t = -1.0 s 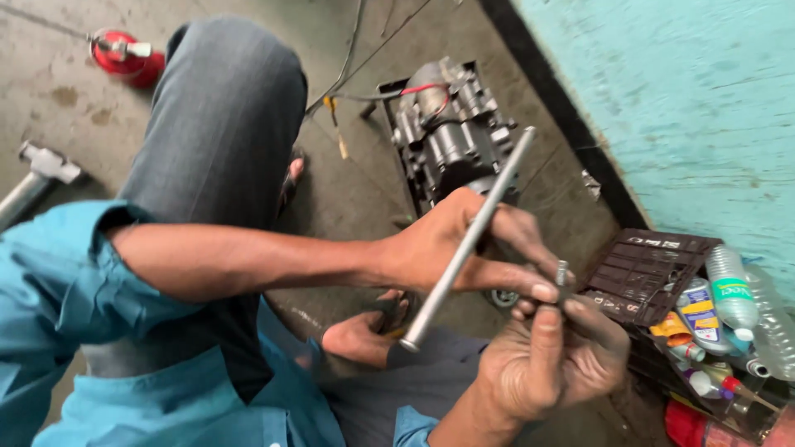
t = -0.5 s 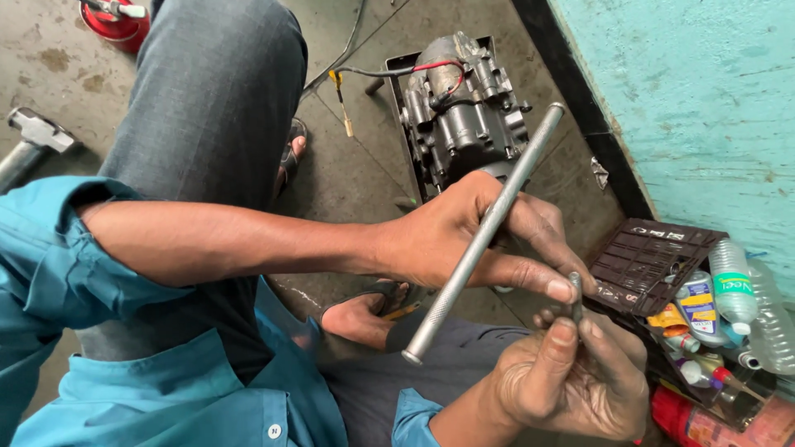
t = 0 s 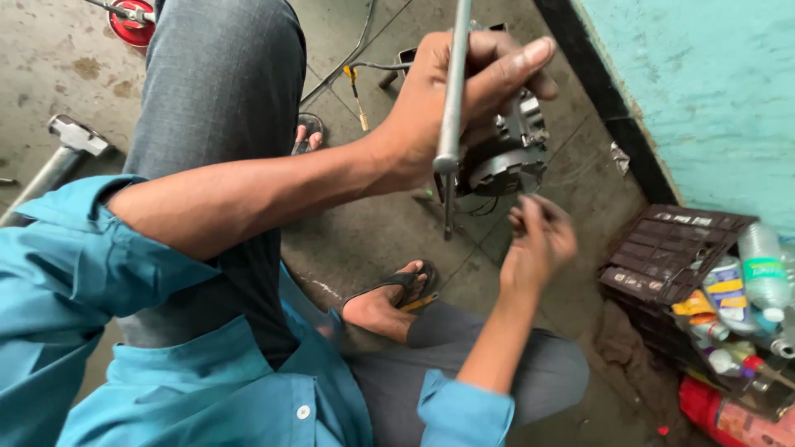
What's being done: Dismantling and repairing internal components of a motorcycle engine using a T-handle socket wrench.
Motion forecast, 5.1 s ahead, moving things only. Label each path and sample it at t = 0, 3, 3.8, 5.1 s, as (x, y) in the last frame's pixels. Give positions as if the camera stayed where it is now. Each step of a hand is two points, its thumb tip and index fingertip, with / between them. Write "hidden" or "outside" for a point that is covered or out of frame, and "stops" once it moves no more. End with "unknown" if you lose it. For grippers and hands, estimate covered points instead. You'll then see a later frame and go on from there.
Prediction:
T-handle socket wrench: (456, 87) (445, 28) (388, 173) (365, 155)
long steel bolt: (523, 199) (486, 237) (484, 171) (474, 160)
left hand: (542, 61)/(548, 102) (431, 51)/(450, 63) (461, 98)/(486, 150) (423, 88)/(453, 177)
right hand: (541, 210)/(548, 207) (522, 226)/(529, 223) (496, 183)/(503, 180) (473, 173)/(485, 166)

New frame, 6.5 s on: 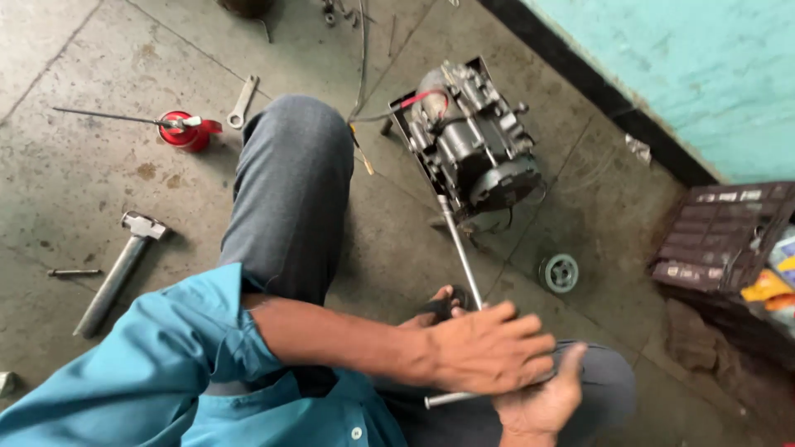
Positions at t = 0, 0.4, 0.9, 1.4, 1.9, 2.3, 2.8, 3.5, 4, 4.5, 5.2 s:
T-handle socket wrench: (473, 292) (521, 305) (501, 272) (501, 269) (503, 270) (503, 267) (506, 267) (520, 264) (509, 298) (500, 303) (495, 302)
long steel bolt: (491, 156) (491, 156) (491, 156) (491, 156) (491, 156) (471, 157) (471, 157) (476, 154) (447, 191) (448, 199) (442, 197)
left hand: (513, 368)/(522, 352) (495, 300)/(510, 257) (464, 174)/(472, 177) (468, 178)/(473, 173) (471, 179)/(475, 174) (472, 179)/(475, 175) (472, 178)/(475, 174) (518, 258)/(527, 263) (498, 275)/(505, 279) (499, 286)/(502, 290) (494, 280)/(494, 286)
right hand: (569, 343)/(526, 318) (547, 355)/(545, 327) (511, 309)/(519, 294) (512, 308)/(519, 294) (512, 310)/(520, 298) (512, 309)/(519, 298) (516, 307)/(522, 296) (562, 305)/(541, 293) (554, 375)/(567, 355) (541, 375)/(533, 369) (540, 364)/(522, 379)

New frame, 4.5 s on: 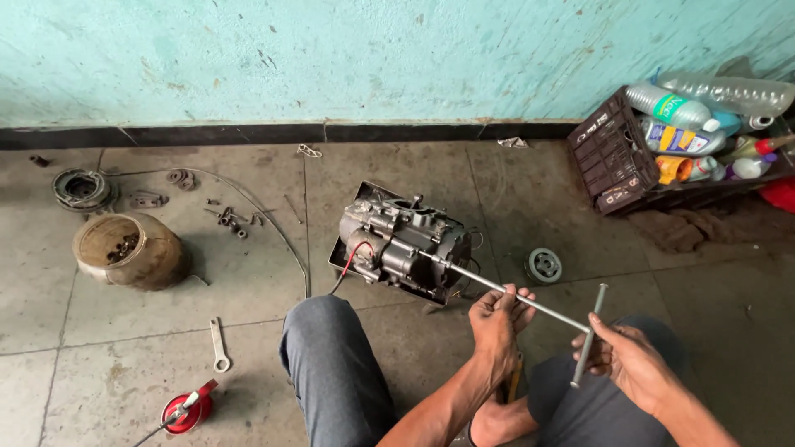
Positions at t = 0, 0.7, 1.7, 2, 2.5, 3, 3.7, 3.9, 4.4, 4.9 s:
left hand: (509, 289)/(514, 289) (503, 287)/(507, 291) (501, 284)/(508, 290) (501, 285)/(507, 289) (500, 286)/(506, 289) (497, 283)/(503, 287) (498, 284)/(502, 285) (495, 282)/(500, 284) stops
right hand: (595, 327)/(588, 327) (589, 319)/(588, 341) (590, 350)/(598, 326) (593, 328)/(595, 354) (594, 328)/(593, 359) (593, 337)/(596, 352) (594, 339)/(597, 317) (586, 336)/(577, 348) (589, 328)/(581, 345) (596, 328)/(588, 320)

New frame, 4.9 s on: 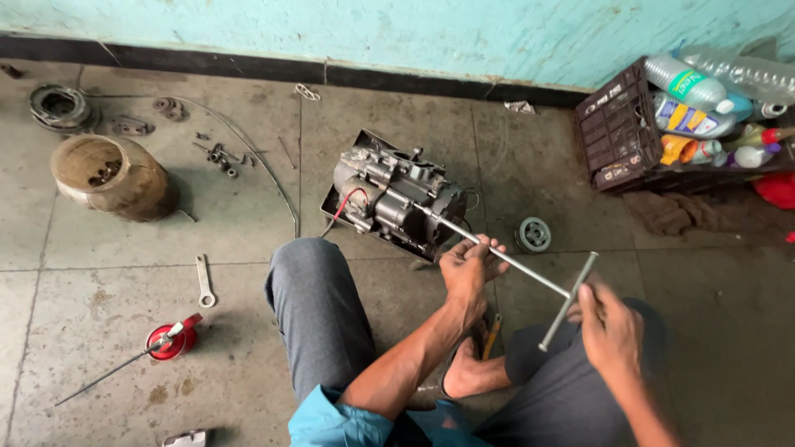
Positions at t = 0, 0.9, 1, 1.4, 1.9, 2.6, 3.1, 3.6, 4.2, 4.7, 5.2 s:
T-handle socket wrench: (511, 261) (514, 260) (515, 262) (514, 265) (513, 261) (512, 260) (509, 257) (508, 256) (510, 254) (506, 250) (514, 238)
left hand: (486, 237)/(489, 239) (486, 236)/(490, 237) (486, 236)/(488, 237) (486, 238)/(487, 238) (483, 236)/(486, 236) (483, 234)/(484, 233) (481, 232)/(483, 231) (480, 234)/(480, 232) (480, 233)/(480, 229) (486, 229)/(489, 228) (485, 226)/(488, 222)
right hand: (581, 292)/(574, 285) (582, 294)/(569, 311) (584, 300)/(595, 290) (589, 294)/(588, 292) (585, 294)/(588, 293) (565, 299)/(577, 299) (578, 294)/(572, 299) (575, 294)/(572, 306) (581, 292)/(594, 282) (593, 284)/(607, 269) (591, 277)/(605, 254)

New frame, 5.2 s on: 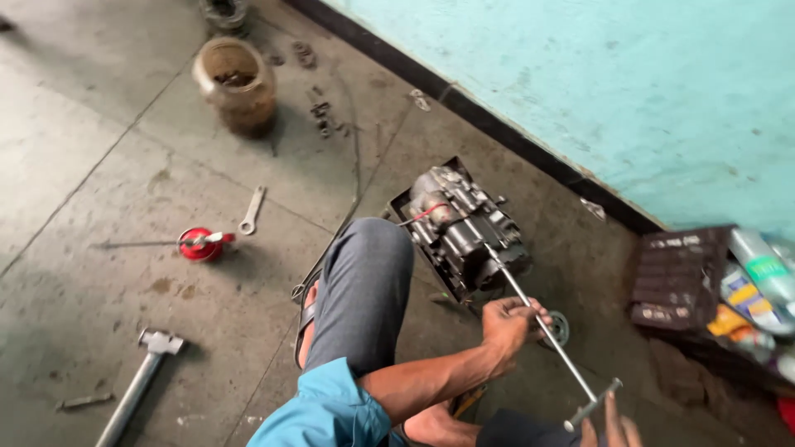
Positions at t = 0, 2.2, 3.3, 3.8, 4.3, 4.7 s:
T-handle socket wrench: (548, 332) (555, 314) (557, 308) (545, 311) (540, 318) (543, 321)
left hand: (535, 306)/(540, 304) (536, 282)/(539, 284) (529, 278)/(532, 280) (530, 283)/(533, 285) (529, 287)/(531, 288) (531, 294)/(536, 296)
right hand: (597, 408)/(620, 394) (607, 403)/(602, 406) (635, 375)/(607, 385) unknown

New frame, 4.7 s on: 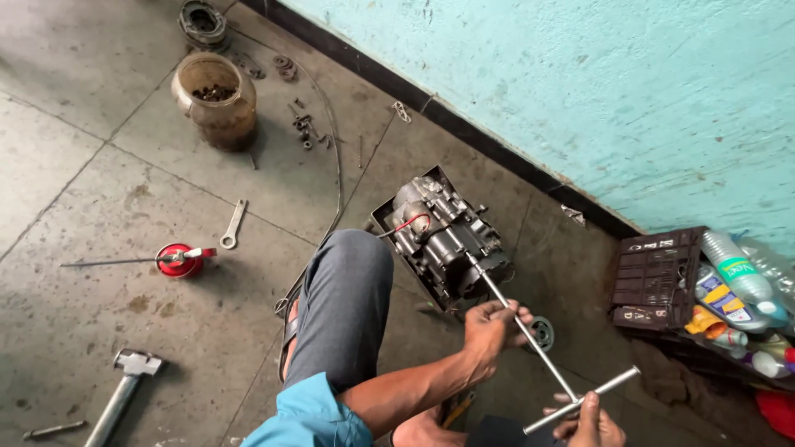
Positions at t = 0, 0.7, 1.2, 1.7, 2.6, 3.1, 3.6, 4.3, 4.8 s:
T-handle socket wrench: (527, 333) (526, 329) (517, 319) (524, 323) (523, 345) (523, 321) (522, 324) (524, 318) (551, 343)
left hand: (514, 307)/(519, 309) (522, 312)/(533, 321) (543, 414)/(586, 403) (577, 438)/(610, 389) (587, 432)/(594, 402) (596, 398)/(591, 379) (591, 395)/(592, 382) (592, 406)/(597, 385) (538, 382)/(577, 339)
right hand: (591, 397)/(567, 402) (546, 365)/(552, 331) (555, 364)/(557, 363) (547, 361)/(560, 361) (553, 368)/(562, 355) (552, 382)/(563, 365) (546, 392)/(559, 375) (544, 387)/(561, 370) (573, 380)/(573, 362)

